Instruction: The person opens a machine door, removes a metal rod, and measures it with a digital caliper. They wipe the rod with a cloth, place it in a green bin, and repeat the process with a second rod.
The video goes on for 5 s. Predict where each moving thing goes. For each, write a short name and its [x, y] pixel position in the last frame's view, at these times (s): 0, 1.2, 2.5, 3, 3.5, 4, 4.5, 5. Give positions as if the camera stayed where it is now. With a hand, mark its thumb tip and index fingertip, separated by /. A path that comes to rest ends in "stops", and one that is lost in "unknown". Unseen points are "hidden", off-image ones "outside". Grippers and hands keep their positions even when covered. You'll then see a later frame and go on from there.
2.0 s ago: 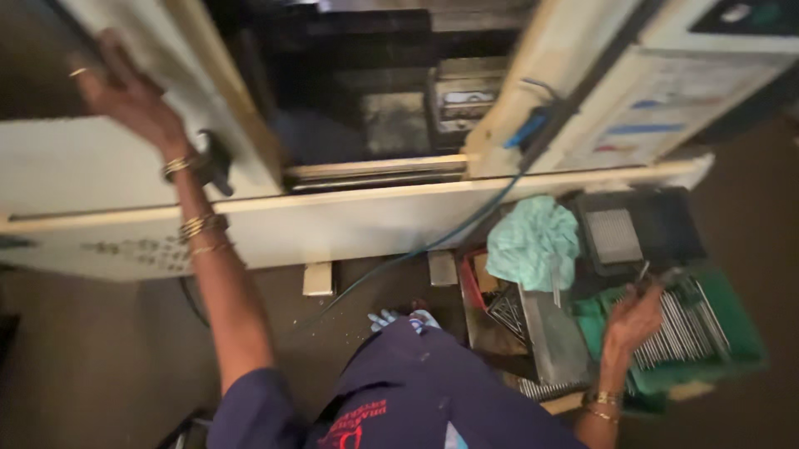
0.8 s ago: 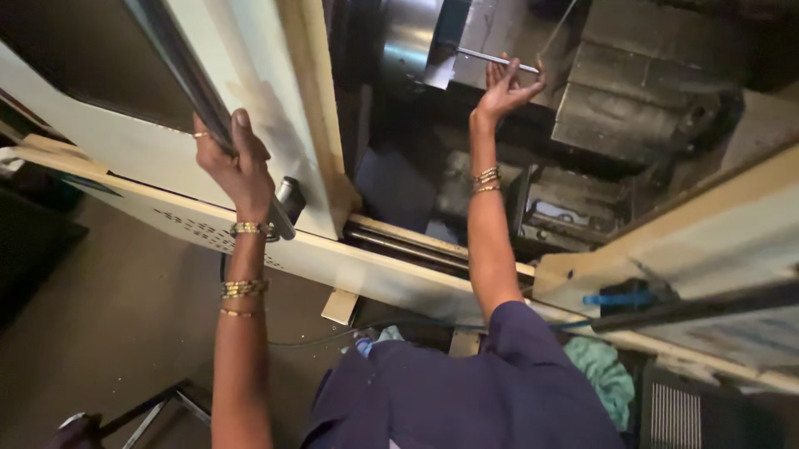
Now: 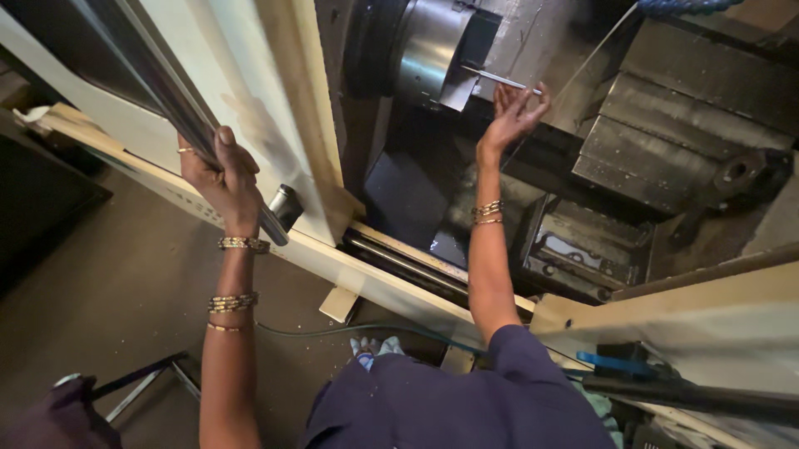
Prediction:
sliding machine door with window: [156, 106] [156, 106] [200, 157] [215, 174] [303, 195] [374, 209] [405, 206] [404, 223]
single steel rod: [502, 80] [481, 66] hidden hidden hidden hidden hidden hidden
left hand: [220, 127]/[217, 125] [219, 112]/[214, 106] [158, 150]/[181, 183] [173, 173]/[198, 204] [342, 256]/[337, 268] [513, 334]/[490, 321] [566, 362]/[549, 343] [538, 368]/[530, 349]
right hand: [529, 85]/[540, 79] [503, 65]/[501, 65] outside outside outside outside outside outside

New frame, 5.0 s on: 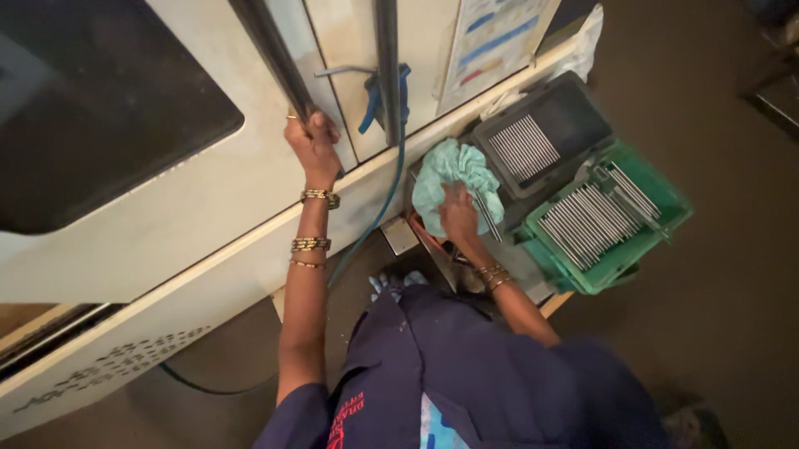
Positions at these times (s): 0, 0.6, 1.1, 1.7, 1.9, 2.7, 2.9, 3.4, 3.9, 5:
sliding machine door with window: [156, 131] [171, 143] stops
pair of steel rods: [488, 216] [485, 219] [489, 223] [446, 205] [446, 213] [442, 208] [440, 207] [437, 203] [445, 191] [468, 212]
mint green cloth: [454, 182] [454, 182] [454, 182] [454, 182] [454, 182] [425, 184] [421, 187] [511, 139] [425, 222] [450, 174]
left hand: [315, 104]/[317, 109] [345, 172]/[316, 160] [430, 213]/[436, 207] [449, 192]/[462, 191] [437, 189]/[451, 192] [439, 198]/[419, 165] [445, 214]/[425, 172] [450, 217]/[451, 195] [451, 203]/[452, 180] [488, 197]/[499, 204]
right hand: [439, 203]/[445, 179] [472, 224]/[487, 210] [482, 223]/[482, 217] [447, 212]/[445, 204] [444, 202]/[442, 196] [451, 183]/[449, 172] [452, 177]/[443, 171] [521, 148]/[531, 137] [454, 215]/[447, 195] [591, 183]/[626, 176]

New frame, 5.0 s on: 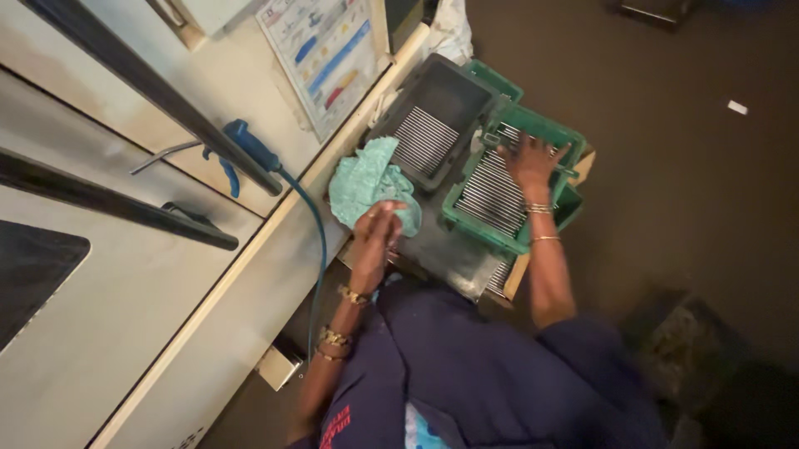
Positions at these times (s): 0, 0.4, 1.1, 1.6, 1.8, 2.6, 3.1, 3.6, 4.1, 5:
pair of steel rods: [385, 220] [421, 172] [351, 222] [321, 253] [315, 259] [303, 273] [313, 275] [309, 262] [308, 265] [312, 270]
green digital caliper: [527, 150] [515, 131] [405, 174] [366, 219] [353, 225] [340, 240] [349, 243] [349, 224] [342, 230] [346, 239]
left hand: [385, 202]/[402, 203] [425, 173]/[428, 175] [370, 217]/[371, 208] [345, 252]/[345, 256] [338, 258]/[340, 263] [324, 277]/[328, 269] [331, 280]/[336, 269] [331, 265]/[337, 260] [326, 268]/[332, 264] [333, 273]/[335, 270]
right hand: [491, 143]/[520, 125] [496, 137]/[516, 129] [418, 200]/[413, 154] [387, 246]/[379, 195] [377, 252]/[367, 198] [378, 253]/[357, 213] [384, 254]/[366, 213] [376, 241]/[360, 195] [384, 246]/[358, 202] [381, 253]/[365, 209]

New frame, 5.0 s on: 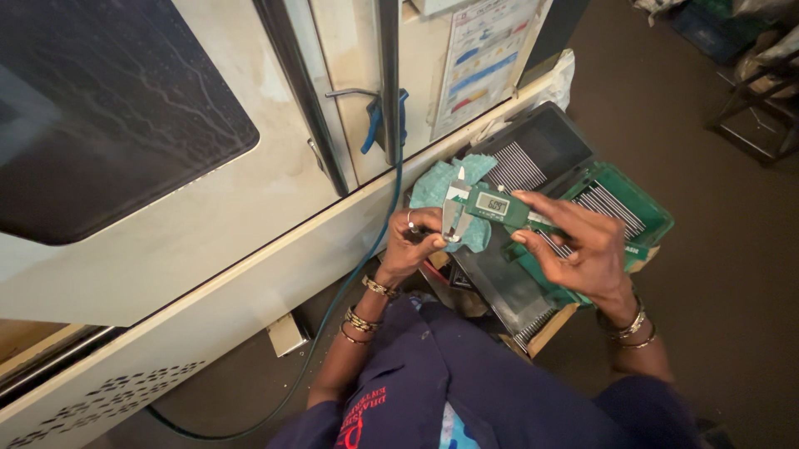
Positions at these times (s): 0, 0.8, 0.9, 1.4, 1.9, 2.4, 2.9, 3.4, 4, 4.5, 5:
pair of steel rods: [428, 233] [427, 223] [427, 223] [426, 229] [427, 228] [430, 219] [394, 223] [416, 222] [444, 234] [411, 222] [410, 210]
green digital caliper: [498, 207] [502, 195] [503, 194] [499, 199] [501, 203] [505, 190] [535, 183] [501, 202] [509, 199] [549, 193] [513, 197]
left hand: [448, 241]/[445, 241] [451, 229]/[456, 227] [449, 228]/[453, 226] [449, 236]/[446, 234] [452, 240]/[449, 236] [455, 226]/[452, 228] [432, 219]/[443, 215] [444, 200]/[449, 215] [465, 202]/[479, 206] [437, 194]/[458, 192] [439, 195]/[444, 217]
right hand: [512, 234]/[519, 189] [520, 228]/[517, 180] [521, 226]/[516, 181] [516, 226]/[519, 180] [518, 229]/[523, 187] [510, 214]/[521, 174] [527, 205]/[549, 167] [512, 211]/[527, 181] [512, 209]/[535, 180] [546, 207]/[577, 175] [519, 213]/[540, 181]

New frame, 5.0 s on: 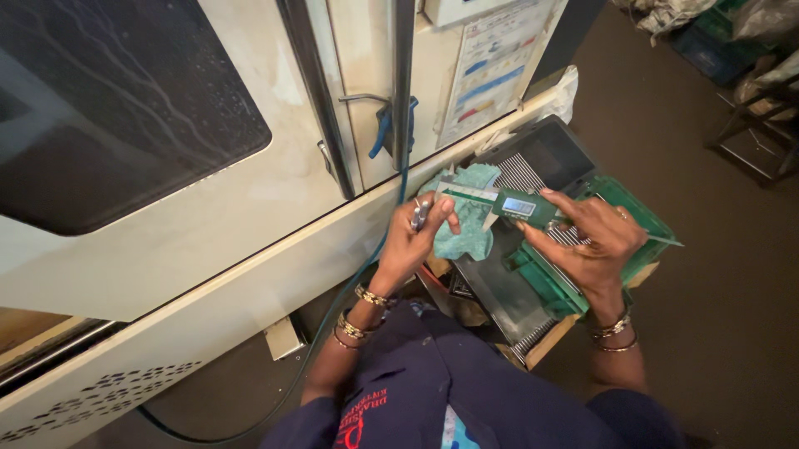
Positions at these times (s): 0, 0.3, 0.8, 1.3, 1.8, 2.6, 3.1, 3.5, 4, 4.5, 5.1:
pair of steel rods: [419, 217] [404, 228] [431, 232] [392, 195] [408, 207] [451, 236] [452, 235] [448, 236] [447, 235] [447, 245] [453, 237]
green digital caliper: [522, 208] [608, 159] [518, 192] [481, 221] [490, 204] [493, 202] [493, 198] [489, 200] [489, 197] [498, 207] [502, 201]
left hand: [448, 203]/[452, 225] [439, 212]/[443, 230] [448, 226]/[464, 215] [404, 185]/[417, 175] [421, 194]/[429, 192] [460, 240]/[470, 224] [449, 244]/[469, 215] [440, 243]/[466, 211] [446, 237]/[464, 224] [460, 233]/[472, 225] [469, 237]/[470, 226]
right hand: [527, 223]/[549, 193] [594, 181]/[631, 156] [515, 219]/[534, 177] [486, 251]/[497, 204] [487, 228]/[501, 189] [496, 223]/[504, 186] [497, 221]/[503, 184] [493, 230]/[498, 188] [492, 226]/[499, 183] [496, 241]/[512, 186] [502, 224]/[512, 179]

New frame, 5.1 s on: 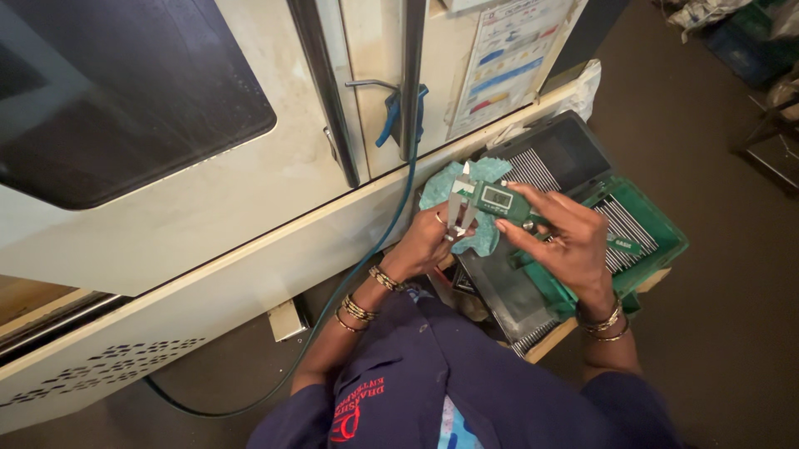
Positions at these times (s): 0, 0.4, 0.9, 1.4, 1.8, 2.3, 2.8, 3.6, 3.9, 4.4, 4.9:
pair of steel rods: [453, 233] [451, 232] [451, 237] [468, 221] [468, 223] [467, 226] [460, 233] stops
green digital caliper: [502, 201] [500, 196] [504, 203] [515, 188] [513, 192] [512, 199] [514, 206] [512, 201] [508, 204] stops
left hand: [469, 234]/[471, 223] [463, 231]/[466, 218] [463, 233]/[467, 224] [473, 228]/[480, 209] [473, 227]/[483, 219] [474, 234]/[483, 209] [473, 237]/[476, 226] stops
right hand: [501, 224]/[513, 179] [497, 230]/[512, 178] [499, 236]/[520, 183] [514, 219]/[525, 175] [525, 222]/[523, 180] [525, 231]/[525, 188] [527, 240]/[532, 191] [516, 230]/[524, 185] [513, 235]/[520, 186] [511, 240]/[519, 191] [510, 234]/[516, 185]

